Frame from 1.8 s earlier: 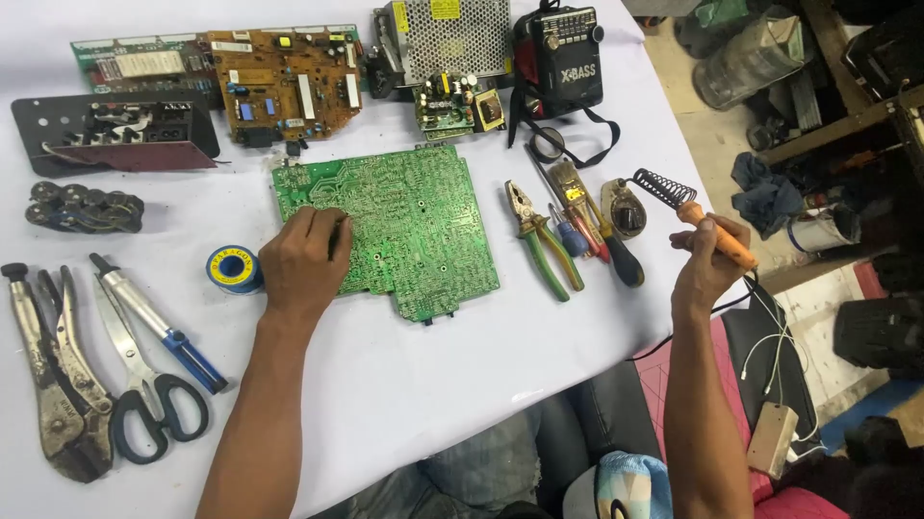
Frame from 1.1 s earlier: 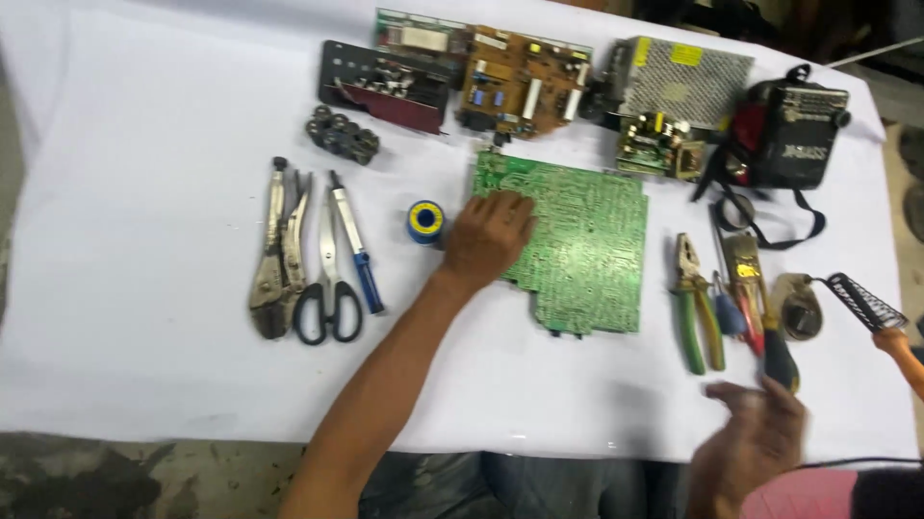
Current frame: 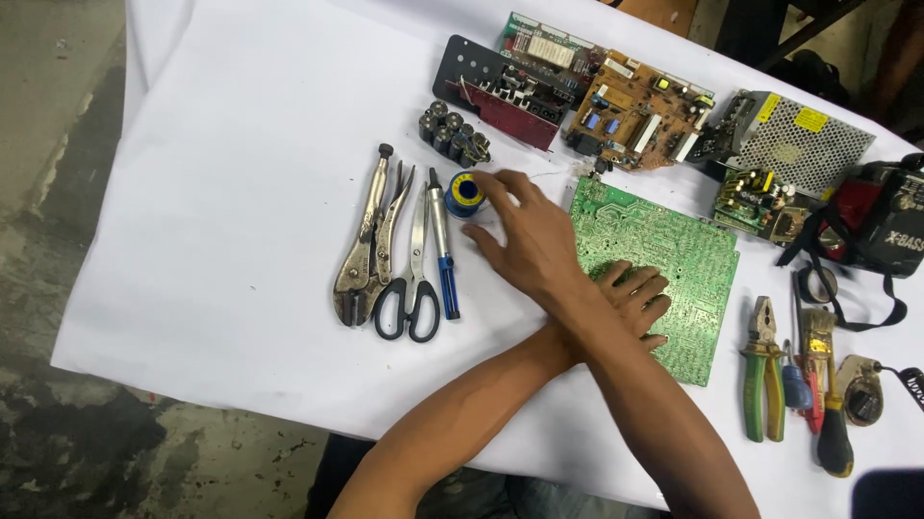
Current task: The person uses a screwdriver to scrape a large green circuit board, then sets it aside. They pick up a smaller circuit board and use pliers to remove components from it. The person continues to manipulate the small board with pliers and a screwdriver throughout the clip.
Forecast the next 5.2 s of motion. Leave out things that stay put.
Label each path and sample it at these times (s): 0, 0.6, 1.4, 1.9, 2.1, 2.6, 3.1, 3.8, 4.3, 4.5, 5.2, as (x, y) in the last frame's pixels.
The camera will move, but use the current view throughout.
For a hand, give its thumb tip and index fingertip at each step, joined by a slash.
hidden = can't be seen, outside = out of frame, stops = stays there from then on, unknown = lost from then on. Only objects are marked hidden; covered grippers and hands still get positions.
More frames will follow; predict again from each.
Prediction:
large green circuit board: (653, 277) (654, 277) (643, 277) (647, 281) (644, 278) (660, 263) (646, 259) (639, 270) (645, 278) (642, 276) (636, 277)
red-handled screwdriver: (806, 363) (806, 363) (806, 363) (806, 363) (806, 363) (806, 363) (806, 363) (806, 363) (814, 360) (817, 357) (883, 365)
left hand: (666, 341)/(661, 301) (662, 324)/(659, 307) (664, 337)/(663, 299) (644, 270)/(635, 229) (613, 256)/(596, 202) (595, 242)/(593, 209) (597, 248)/(593, 218) (603, 258)/(601, 229) (603, 252)/(560, 222) (600, 249)/(558, 222) (598, 249)/(568, 220)
right hand: (468, 229)/(472, 175) (510, 196)/(505, 191) (477, 205)/(465, 189) (729, 284)/(769, 273) (696, 287)/(748, 273) (732, 282)/(776, 259) (720, 288)/(762, 256) (748, 322)/(767, 303) (829, 399)/(825, 392) (829, 397)/(822, 386) (868, 367)/(890, 364)

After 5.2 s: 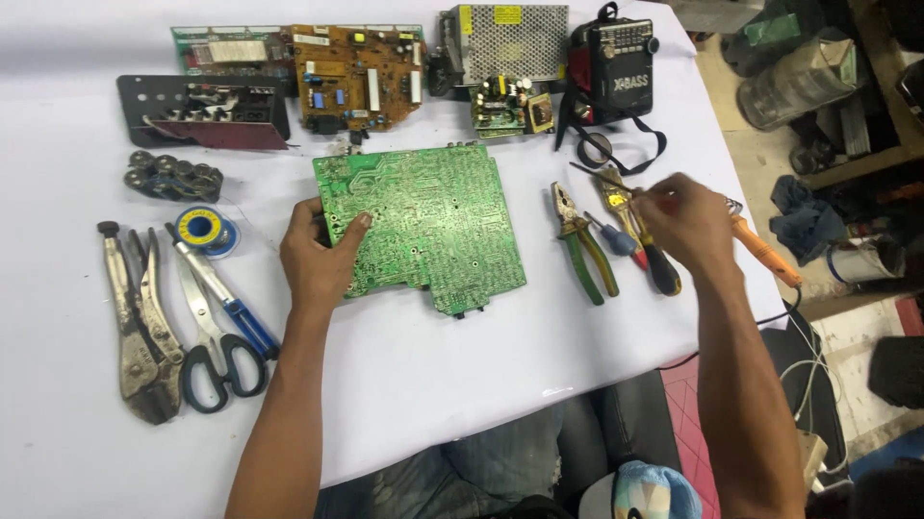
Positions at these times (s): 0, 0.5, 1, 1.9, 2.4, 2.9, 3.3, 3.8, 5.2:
red-handled screwdriver: (642, 195) (652, 183) (589, 151) (630, 176) (604, 153) (603, 190) (560, 242) (528, 241) (521, 271)
left hand: (370, 218)/(335, 204) (351, 220)/(325, 179) (357, 214)/(300, 192) (332, 206)/(322, 193) (346, 200)/(340, 195) (344, 198)/(334, 188) (350, 198)/(339, 185) (345, 199)/(337, 186) (352, 215)/(346, 200)
right hand: (630, 202)/(648, 191) (670, 177)/(676, 170) (634, 147)/(618, 137) (682, 188)/(672, 168) (647, 153)/(642, 135) (646, 189)/(642, 167) (602, 249)/(589, 225) (535, 248)/(631, 212) (580, 287)/(594, 257)

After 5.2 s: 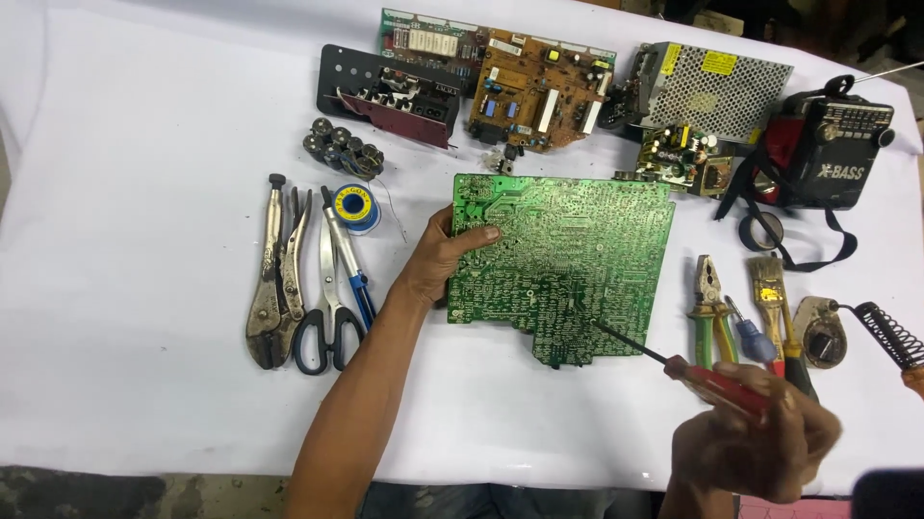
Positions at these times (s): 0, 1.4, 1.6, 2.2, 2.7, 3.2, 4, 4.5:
large green circuit board: (560, 261) (563, 244) (565, 244) stops
red-handled screwdriver: (679, 368) (682, 346) (692, 341) (679, 330) (650, 304) (618, 287) stops
left hand: (496, 231)/(491, 211) (509, 210)/(506, 194) (513, 212)/(507, 197) (521, 215)/(517, 196) (521, 211)/(512, 195) (521, 216)/(517, 184) (520, 210)/(519, 199) (522, 212)/(522, 201)
right hand: (751, 418)/(782, 391) (722, 380)/(770, 367) (746, 377)/(789, 361) (697, 343)/(800, 365) (668, 314)/(744, 321) (628, 331)/(660, 273) (694, 300)/(718, 277) (689, 322)/(737, 256)

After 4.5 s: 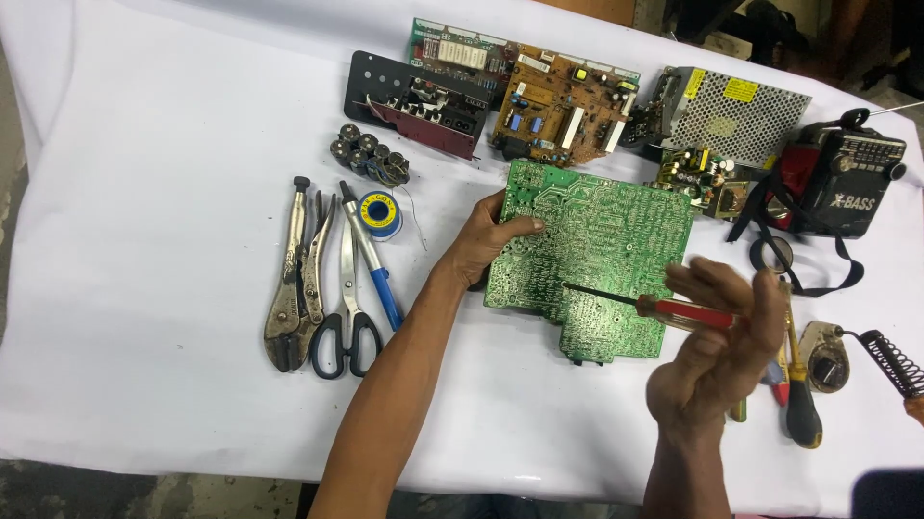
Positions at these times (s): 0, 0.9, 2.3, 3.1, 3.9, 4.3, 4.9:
large green circuit board: (589, 257) (593, 258) (593, 256) (595, 254) (600, 261) (608, 261) (607, 256)
red-handled screwdriver: (650, 306) (644, 313) (620, 341) (557, 322) (571, 317) (560, 324) (535, 321)
left hand: (542, 222)/(541, 212) (506, 180)/(513, 172) (526, 198)/(540, 187) (513, 179)/(520, 174) (523, 202)/(530, 196) (520, 212)/(523, 198) (525, 223)/(526, 199)
right hand: (719, 341)/(769, 279) (701, 344)/(719, 317) (661, 358)/(729, 371) (574, 367)/(601, 344) (604, 333)/(623, 305) (596, 342)/(609, 321) (574, 337)/(567, 317)

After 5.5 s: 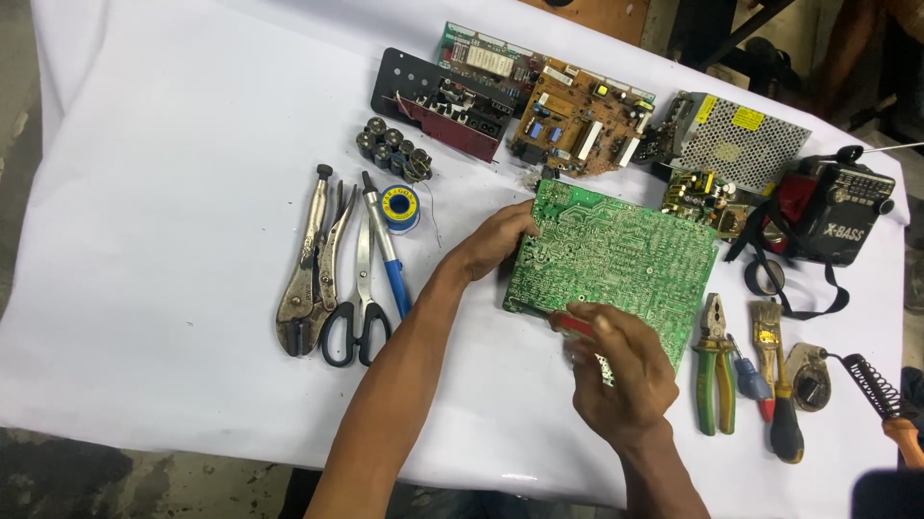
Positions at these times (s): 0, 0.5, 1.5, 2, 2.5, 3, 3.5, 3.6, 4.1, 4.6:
red-handled screwdriver: (560, 319) (643, 284) (606, 233) (614, 224) (612, 228) (621, 233) (633, 236) (708, 228) (811, 245) (812, 249)
left hand: (534, 228)/(550, 218) (534, 219)/(541, 204) (528, 222)/(541, 219) (529, 230)/(543, 219) (547, 207)/(565, 207) (554, 212)/(563, 202) (557, 219)/(564, 213) (551, 221)/(559, 216) (556, 221)/(563, 221) (552, 220)/(558, 224)
right hand: (580, 341)/(598, 325) (686, 289)/(752, 282) (635, 229)/(657, 205) (657, 220)/(659, 176) (636, 224)/(652, 195) (646, 240)/(693, 177) (629, 242)/(690, 192) (720, 233)/(814, 189) (852, 243)/outside (862, 243)/outside

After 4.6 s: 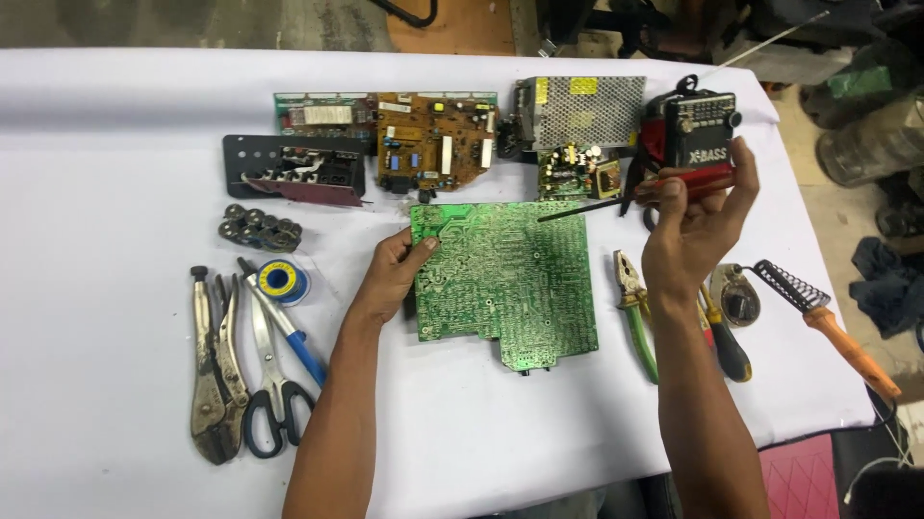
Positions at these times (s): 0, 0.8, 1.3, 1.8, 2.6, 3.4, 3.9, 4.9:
red-handled screwdriver: (641, 195) (682, 205) (641, 225) (598, 237) (599, 238) (598, 217) (592, 223) (600, 224)
right hand: (678, 175)/(737, 144) (717, 190)/(777, 163) (662, 214)/(725, 175) (624, 219)/(626, 195) (629, 237)/(625, 201) (619, 210)/(631, 162) (624, 207)/(626, 174) (608, 221)/(643, 166)

